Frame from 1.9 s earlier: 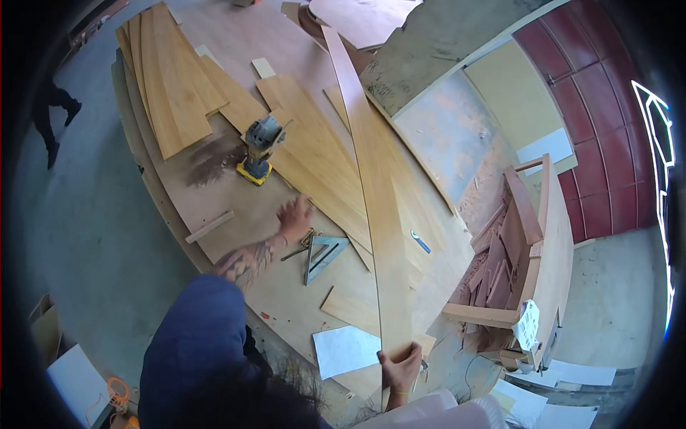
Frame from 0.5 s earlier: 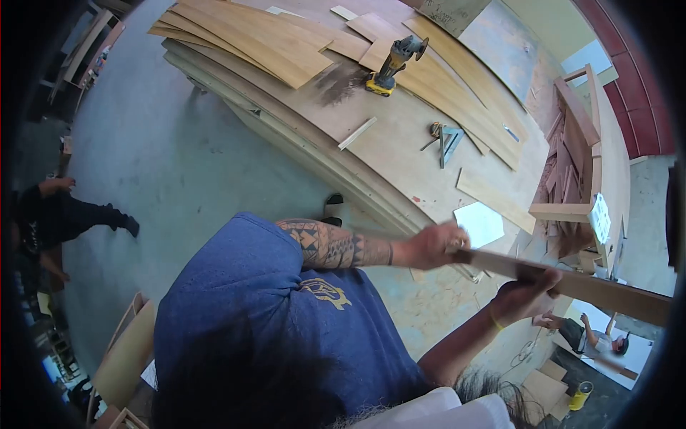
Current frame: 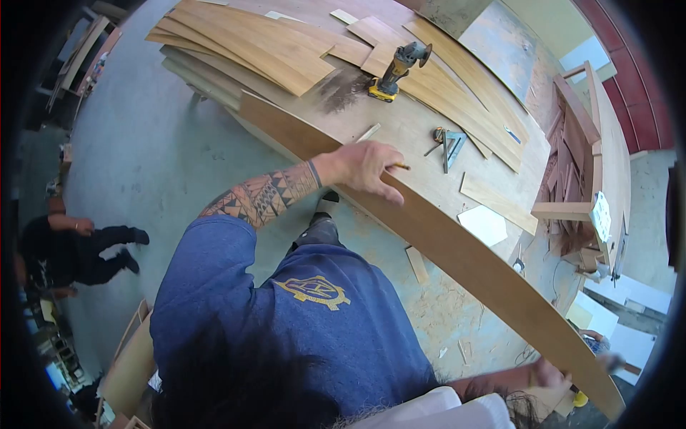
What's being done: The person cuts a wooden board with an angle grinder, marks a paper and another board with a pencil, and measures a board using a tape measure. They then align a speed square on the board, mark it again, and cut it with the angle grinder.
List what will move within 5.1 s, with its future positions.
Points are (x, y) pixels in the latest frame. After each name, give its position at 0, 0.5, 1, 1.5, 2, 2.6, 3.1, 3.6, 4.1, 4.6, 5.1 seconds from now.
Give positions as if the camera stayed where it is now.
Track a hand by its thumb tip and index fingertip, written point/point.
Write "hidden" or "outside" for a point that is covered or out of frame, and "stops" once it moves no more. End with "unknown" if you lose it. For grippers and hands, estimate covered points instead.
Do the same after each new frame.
long wooden board: (439, 236) (396, 161) (394, 162) (413, 183) (427, 200) (430, 204) (427, 202) (411, 179) (359, 136) stops
tape measure: (439, 135) (439, 135) (439, 135) (439, 135) (439, 135) (439, 135) (439, 135) (439, 135) (442, 132) (426, 127) (314, 130)
yellow pencil: (401, 166) (337, 65) (353, 114) (413, 164) (433, 182) (435, 186) (431, 193) (426, 200) hidden hidden hidden
left hand: (397, 201)/(392, 166) (338, 79)/(336, 63) (363, 114)/(359, 119) (419, 169)/(415, 169) (438, 184)/(436, 182) (438, 190)/(436, 187) (439, 196)/(438, 194) (429, 201)/(426, 200) (305, 193)/(303, 193) (267, 147)/(269, 149) (312, 121)/(313, 125)
right hand: (582, 363)/(593, 334) (467, 232)/(463, 215) (428, 192)/(422, 183) (404, 215)/(397, 217) (406, 298)/(400, 297) (419, 269)/(412, 269) (419, 275)/(411, 276) (457, 211)/(453, 211) (433, 124)/(442, 146) (431, 125)/(422, 128) (313, 134)/(316, 135)

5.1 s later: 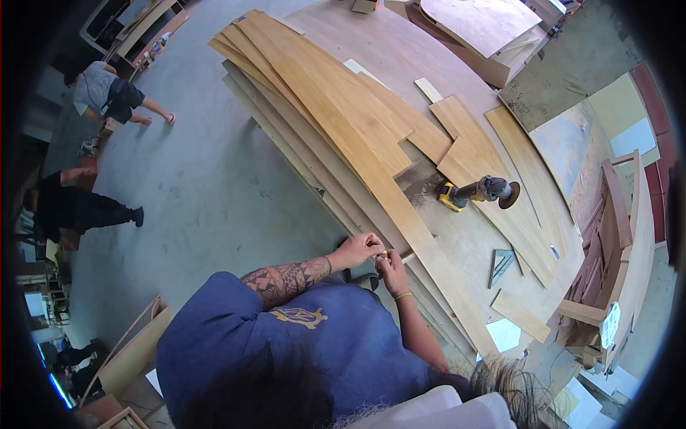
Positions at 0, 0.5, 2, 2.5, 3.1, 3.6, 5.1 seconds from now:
tape measure: (383, 257) (421, 287) (396, 198) (397, 200) (396, 201) (372, 192) hidden
left hand: (382, 243)/(381, 243) (298, 152)/(295, 158) (355, 126)/(357, 134) (361, 154)/(362, 151) (361, 156)/(362, 154) (332, 169)/(332, 171) (431, 270)/(431, 271)
right hand: (379, 255)/(380, 251) (419, 290)/(423, 274) (390, 209)/(400, 202) (390, 208)/(399, 200) (389, 208)/(399, 200) (369, 191)/(371, 188) (496, 263)/(499, 262)

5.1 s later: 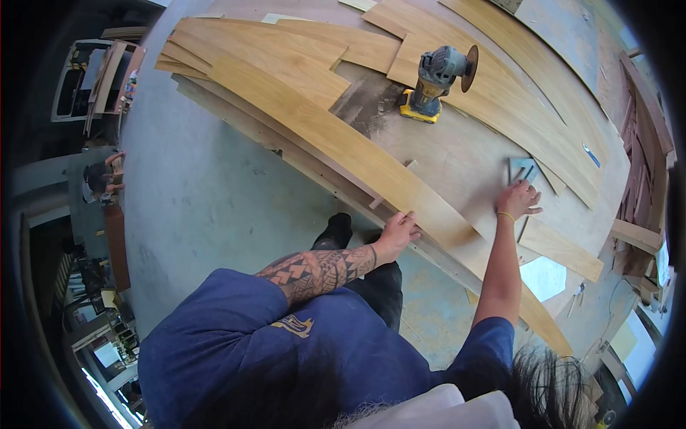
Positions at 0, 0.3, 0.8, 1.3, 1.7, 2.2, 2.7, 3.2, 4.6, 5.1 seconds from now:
triangular speed square: (523, 172) (523, 172) (513, 169) (516, 175) (401, 178) (393, 175) (388, 176) (386, 173) (478, 176) (504, 178)
yellow pencil: hidden hidden hidden hidden hidden hidden (340, 154) (360, 147) (392, 119) (441, 144)
left hand: (411, 208)/(416, 210) (423, 214)/(427, 219) (351, 217)/(354, 219) (347, 215)/(351, 215) (331, 173)/(339, 175) (326, 167)/(335, 169) (350, 150)/(352, 147) (362, 147)/(366, 140) (395, 121)/(386, 124) (435, 147)/(427, 136)
right hand: (512, 182)/(518, 180) (504, 182)/(512, 179) (505, 175)/(515, 175) (511, 195)/(515, 192) (433, 177)/(430, 166) (425, 172)/(428, 172) (419, 171)/(422, 171) (417, 168)/(420, 169) (496, 196)/(495, 197) (515, 203)/(523, 203)

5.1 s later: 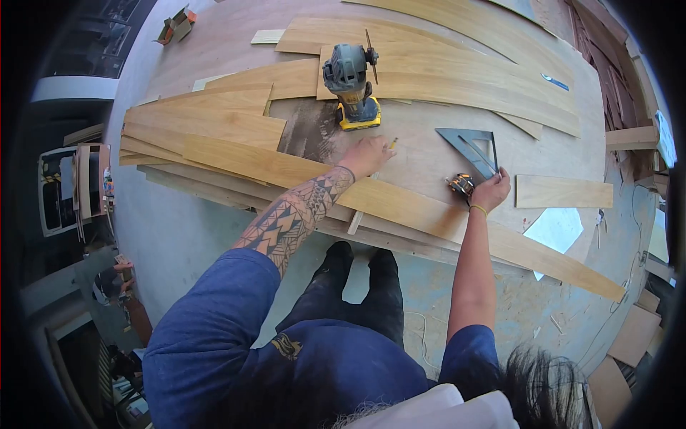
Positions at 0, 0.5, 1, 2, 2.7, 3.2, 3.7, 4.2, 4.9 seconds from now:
yellow angle grinder: (352, 84) (353, 73) (282, 196) (317, 204) stops
yellow pencil: (391, 144) (418, 166) stops
left hand: (388, 148)/(377, 141) (374, 91)/(354, 76) (304, 206)/(294, 195) (321, 219)/(314, 209) stops
right hand: (495, 169)/(504, 165) (369, 207)/(390, 174) (386, 220)/(397, 182) unknown

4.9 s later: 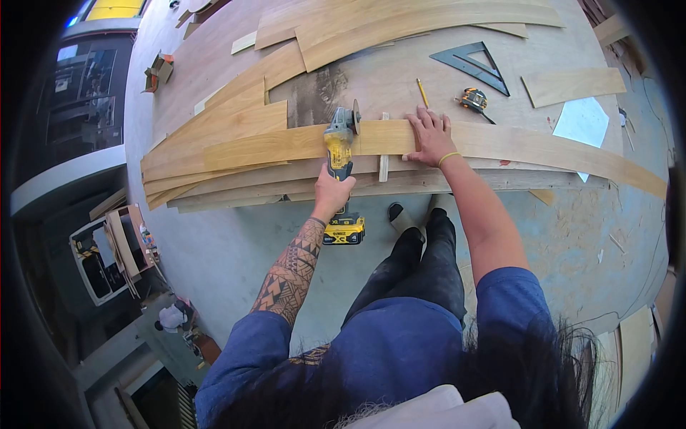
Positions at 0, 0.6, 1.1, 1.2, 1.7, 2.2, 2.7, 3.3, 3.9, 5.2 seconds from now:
yellow angle grinder: (340, 159) (339, 165) (338, 167) (339, 167) (338, 169) (338, 172) (339, 174) (340, 178) (340, 179) (292, 233)
left hand: (349, 175)/(339, 167) (348, 183)/(339, 175) (349, 186)/(339, 178) (349, 185)/(339, 177) (349, 188)/(339, 181) (349, 191)/(340, 184) (349, 194)/(341, 186) (350, 199)/(340, 191) (350, 199)/(341, 192) (320, 237)/(303, 232)

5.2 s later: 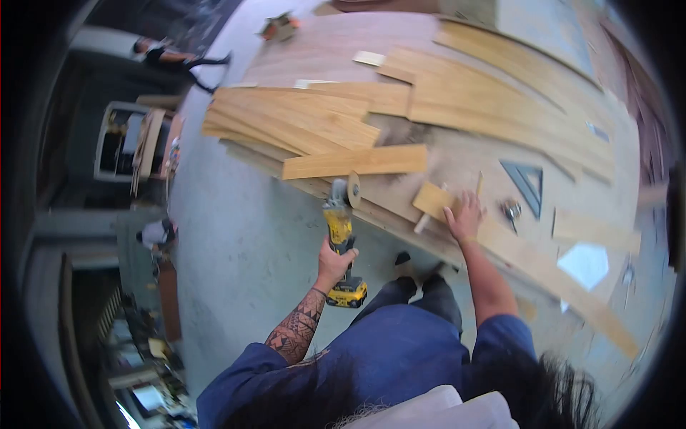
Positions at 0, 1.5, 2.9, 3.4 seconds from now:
yellow angle grinder: (340, 234) (319, 156) (405, 138) (405, 138)
left hand: (357, 248)/(344, 237) (336, 163)/(326, 153) (468, 181)/(459, 176) (469, 179)/(462, 170)
right hand: (445, 207)/(465, 189) (443, 249)/(449, 253) (559, 272)/(583, 287) (558, 269)/(583, 288)

